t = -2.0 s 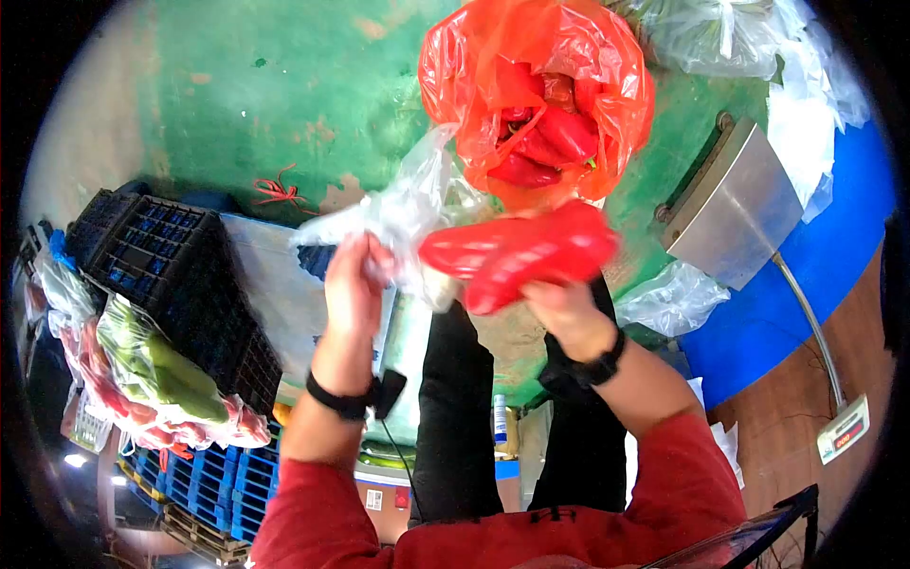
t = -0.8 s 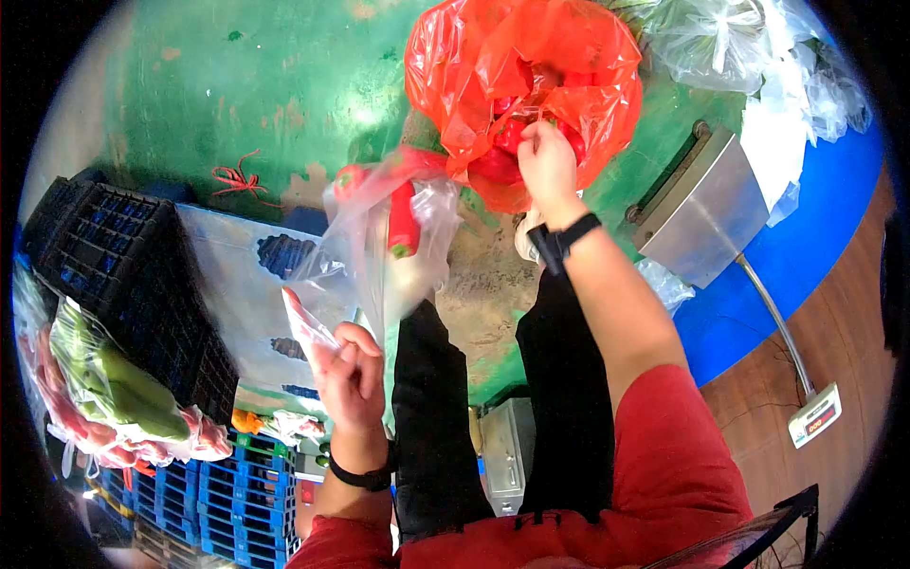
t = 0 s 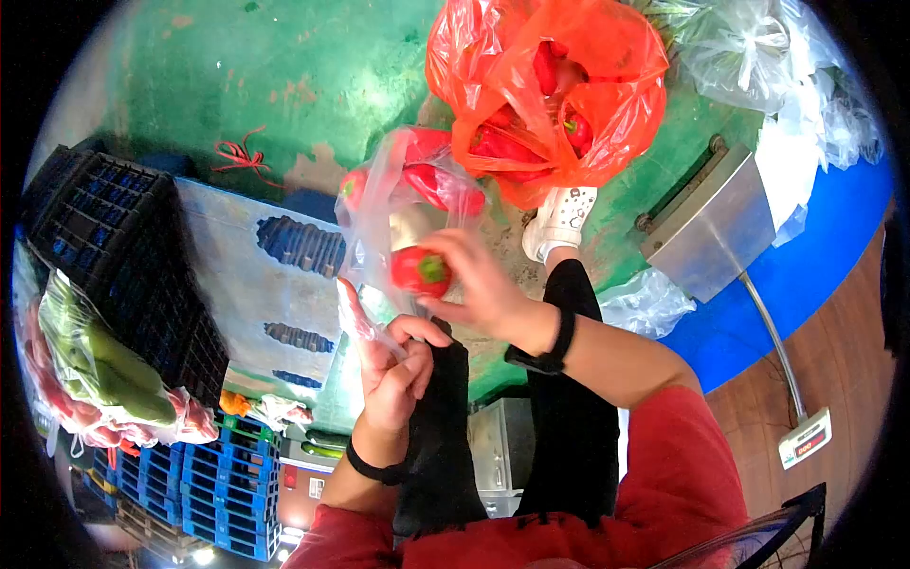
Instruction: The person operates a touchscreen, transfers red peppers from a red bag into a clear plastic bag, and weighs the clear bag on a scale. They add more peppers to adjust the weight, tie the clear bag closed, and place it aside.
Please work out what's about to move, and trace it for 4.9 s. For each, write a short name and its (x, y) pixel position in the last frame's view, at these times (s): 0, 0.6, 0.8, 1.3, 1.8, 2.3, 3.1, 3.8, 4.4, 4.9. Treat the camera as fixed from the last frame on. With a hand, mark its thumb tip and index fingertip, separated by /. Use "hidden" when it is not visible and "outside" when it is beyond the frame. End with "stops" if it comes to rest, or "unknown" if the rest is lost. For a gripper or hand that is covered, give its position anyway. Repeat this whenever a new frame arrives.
red plastic bag: (546, 88) (546, 88) (546, 88) (546, 88) (546, 88) (546, 88) (546, 88) (548, 75) (611, 69) (623, 87)
clear plastic bag: (405, 206) (396, 201) (393, 204) (429, 351) (679, 307) (711, 256) (734, 262) stops
pair of red peppers: (395, 161) (380, 158) (376, 166) hidden hidden hidden hidden hidden hidden hidden
red pepper: (441, 186) (419, 177) (419, 193) hidden hidden hidden hidden hidden hidden hidden
red pepper: (421, 270) (417, 205) (415, 216) hidden hidden hidden hidden hidden hidden hidden
red pepper: (503, 147) (517, 159) (522, 164) (524, 541) (798, 400) (771, 297) hidden hidden hidden hidden
large red pepper: hidden hidden hidden hidden hidden hidden hidden (613, 97) (629, 56) (807, 318)
left hand: (413, 345)/(346, 277) (337, 298)/(330, 252) (348, 358)/(323, 290) outside (746, 563)/(783, 496) (777, 316)/(774, 287) (730, 276)/(740, 249) outside outside (711, 106)/(724, 41)
right hand: (438, 282)/(435, 238) (492, 165)/(503, 138) (512, 174)/(541, 149) (554, 522)/(581, 513) (766, 371)/(768, 363) (739, 343)/(744, 337) (775, 342)/(782, 337) (651, 131)/(658, 133) (611, 60)/(636, 62) (806, 344)/(808, 302)

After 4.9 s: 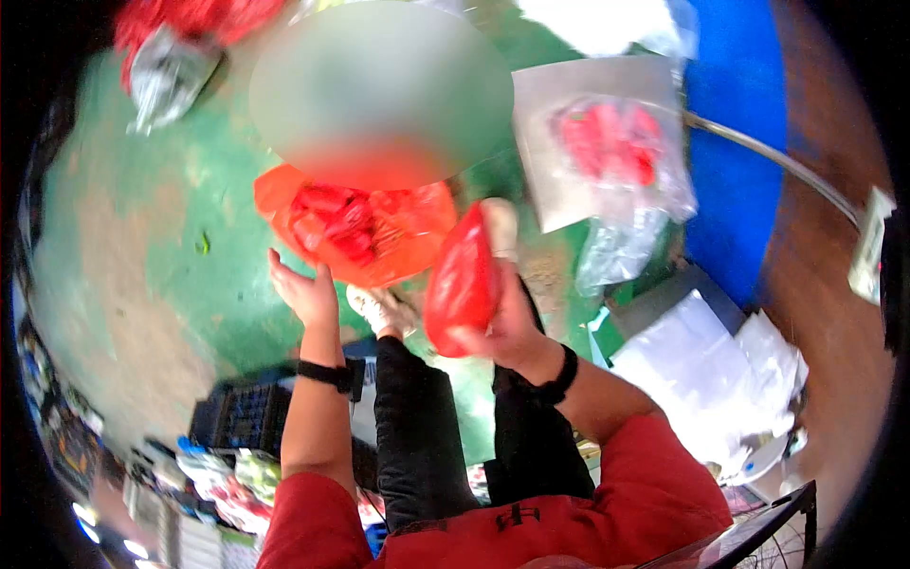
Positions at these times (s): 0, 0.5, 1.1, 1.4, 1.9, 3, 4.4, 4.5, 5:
clear plastic bag: (619, 149) (628, 154) (651, 158) (651, 158) (652, 156) outside (657, 560) (659, 552) (641, 500)
large red pepper: (462, 282) (641, 171) (649, 160) (649, 160) (649, 160) hidden hidden hidden hidden
left hand: (321, 255)/(283, 242) (616, 182)/(605, 179) (623, 181)/(589, 160) (620, 183)/(590, 159) (644, 176)/(602, 170) outside outside (640, 552)/(649, 552) (632, 527)/(628, 527)
right hand: (466, 311)/(471, 256) (659, 169)/(643, 165) (749, 270)/(759, 256) (840, 286)/(861, 293) (847, 284)/(867, 286) outside outside outside outside

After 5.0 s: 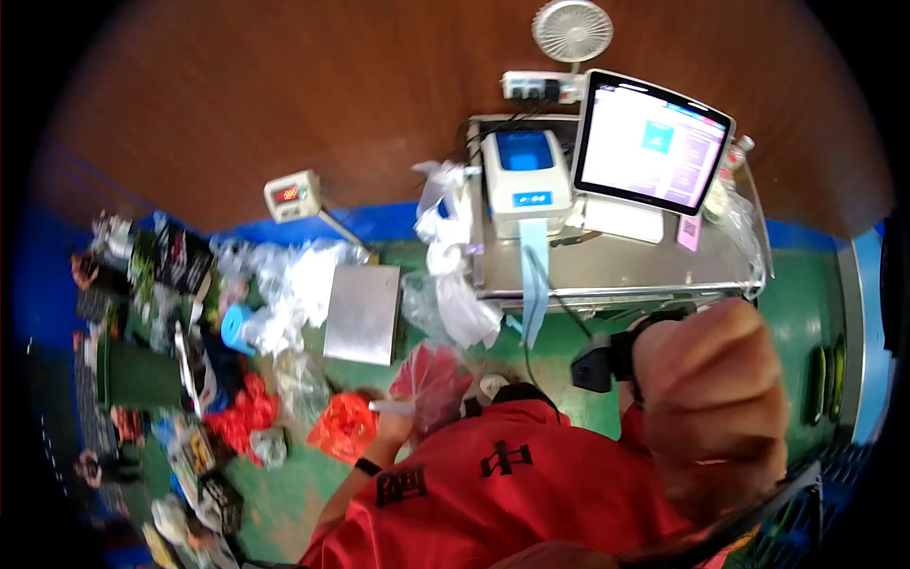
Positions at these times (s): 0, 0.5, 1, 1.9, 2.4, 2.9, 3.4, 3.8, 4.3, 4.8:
clear plastic bag: (429, 381) (415, 388) (407, 387) (390, 392) (394, 403) (365, 449) (388, 566) outside outside outside
white label sticker: hidden hidden hidden hidden (526, 227) (479, 411) (434, 543) outside outside hidden
left hand: (415, 402)/(408, 405) (404, 403)/(404, 406) (401, 403)/(403, 412) (377, 403)/(385, 406) (374, 418)/(379, 417) (365, 474)/(365, 470) outside outside outside outside
right hand: (678, 491)/(664, 474) (567, 206)/(557, 208) (555, 223)/(555, 223) (572, 294)/(574, 291) (538, 227)/(534, 229) (435, 313)/(433, 311) (398, 564)/(365, 564) (429, 492)/(419, 486) (430, 476)/(431, 473) (435, 386)/(440, 368)

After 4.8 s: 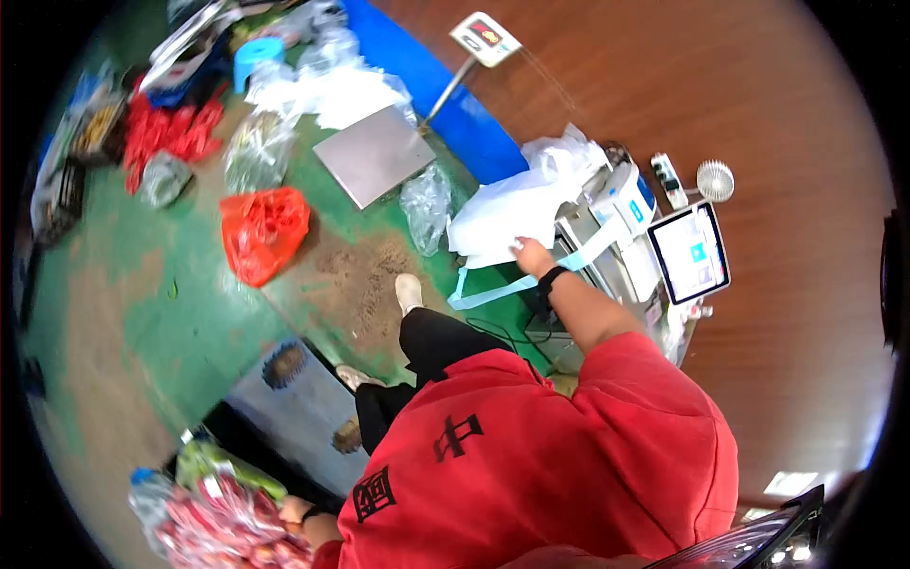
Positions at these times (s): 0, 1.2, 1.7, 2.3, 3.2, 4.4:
clear plastic bag: (505, 220) (511, 90) (379, 124) (271, 240) (285, 294) (278, 260)
red pepper: hidden hidden hidden hidden (259, 218) (279, 266)
left hand: (284, 498)/(278, 503) (476, 101)/(471, 102) (321, 159)/(306, 161) (256, 240)/(259, 233) (260, 295)/(259, 293) (261, 264)/(263, 264)
right hand: (507, 245)/(514, 238) (487, 117)/(497, 121) (416, 110)/(416, 109) (285, 193)/(288, 200) (261, 245)/(259, 233) (283, 265)/(283, 262)

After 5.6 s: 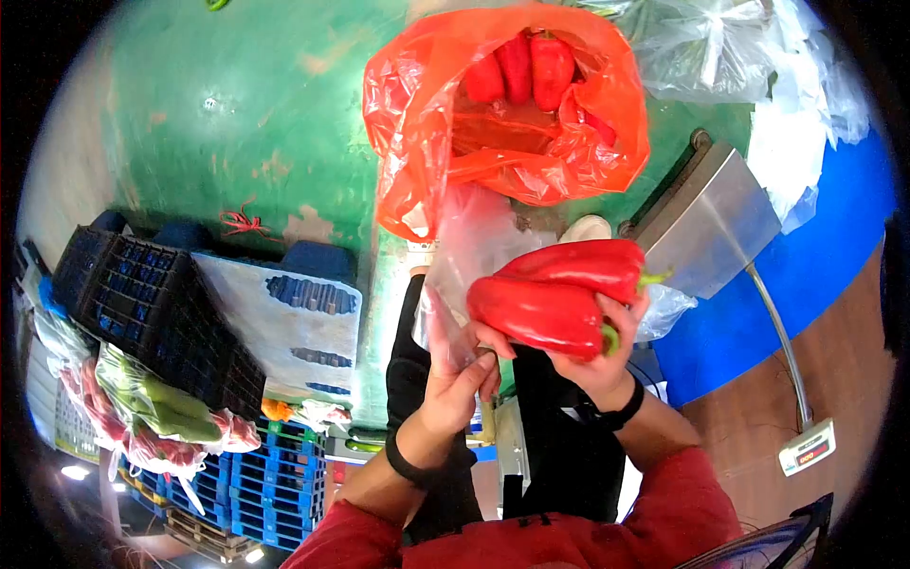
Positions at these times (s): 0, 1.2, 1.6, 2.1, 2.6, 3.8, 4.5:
red plastic bag: (505, 111) (505, 111) (505, 111) (505, 111) (505, 111) (592, 225) (686, 511)
clear plastic bag: (472, 249) (484, 256) (649, 399) (720, 288) (714, 254) stops
pair of red peppers: (557, 294) (546, 240) hidden hidden hidden hidden hidden
pair of red peppers: (533, 68) (596, 166) (647, 408) (759, 333) (756, 278) hidden hidden
left hand: (485, 353)/(426, 283) (535, 405)/(494, 306) (691, 543)/(717, 480) (750, 383)/(763, 333) (736, 301)/(738, 275) outside/(714, 510) unknown
right hand: (550, 333)/(598, 286) (622, 176)/(583, 130) (668, 383)/(639, 359) (731, 353)/(752, 343) (724, 377)/(732, 364) (653, 317)/(656, 296) (657, 306)/(671, 253)

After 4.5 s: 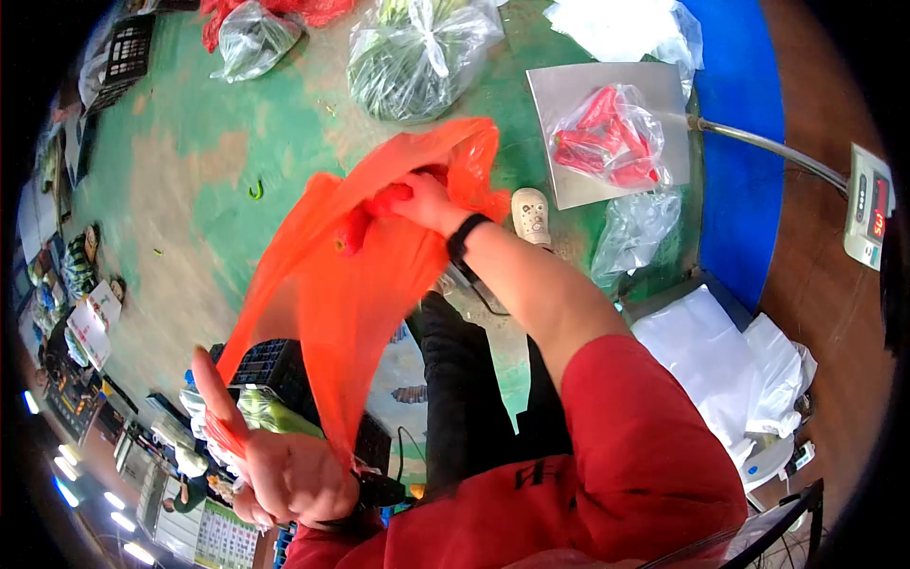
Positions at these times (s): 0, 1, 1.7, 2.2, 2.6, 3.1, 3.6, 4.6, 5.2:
red plastic bag: (377, 249) (527, 167) (497, 217) (503, 230) (494, 271) (411, 436) (422, 545) (277, 546) (252, 525)
small red pepper: (391, 195) (672, 183) hidden hidden hidden hidden hidden hidden hidden
left hand: (276, 524)/(210, 342) (543, 389)/(477, 280) (452, 390)/(459, 345) (481, 396)/(442, 335) (464, 497)/(436, 410) outside outside outside outside
right hand: (394, 200)/(396, 178) (677, 189)/(680, 189) (770, 242)/(783, 228) (851, 255)/(874, 259) (834, 231)/(856, 221) outside outside (585, 429)/(588, 430) (590, 463)/(593, 460)

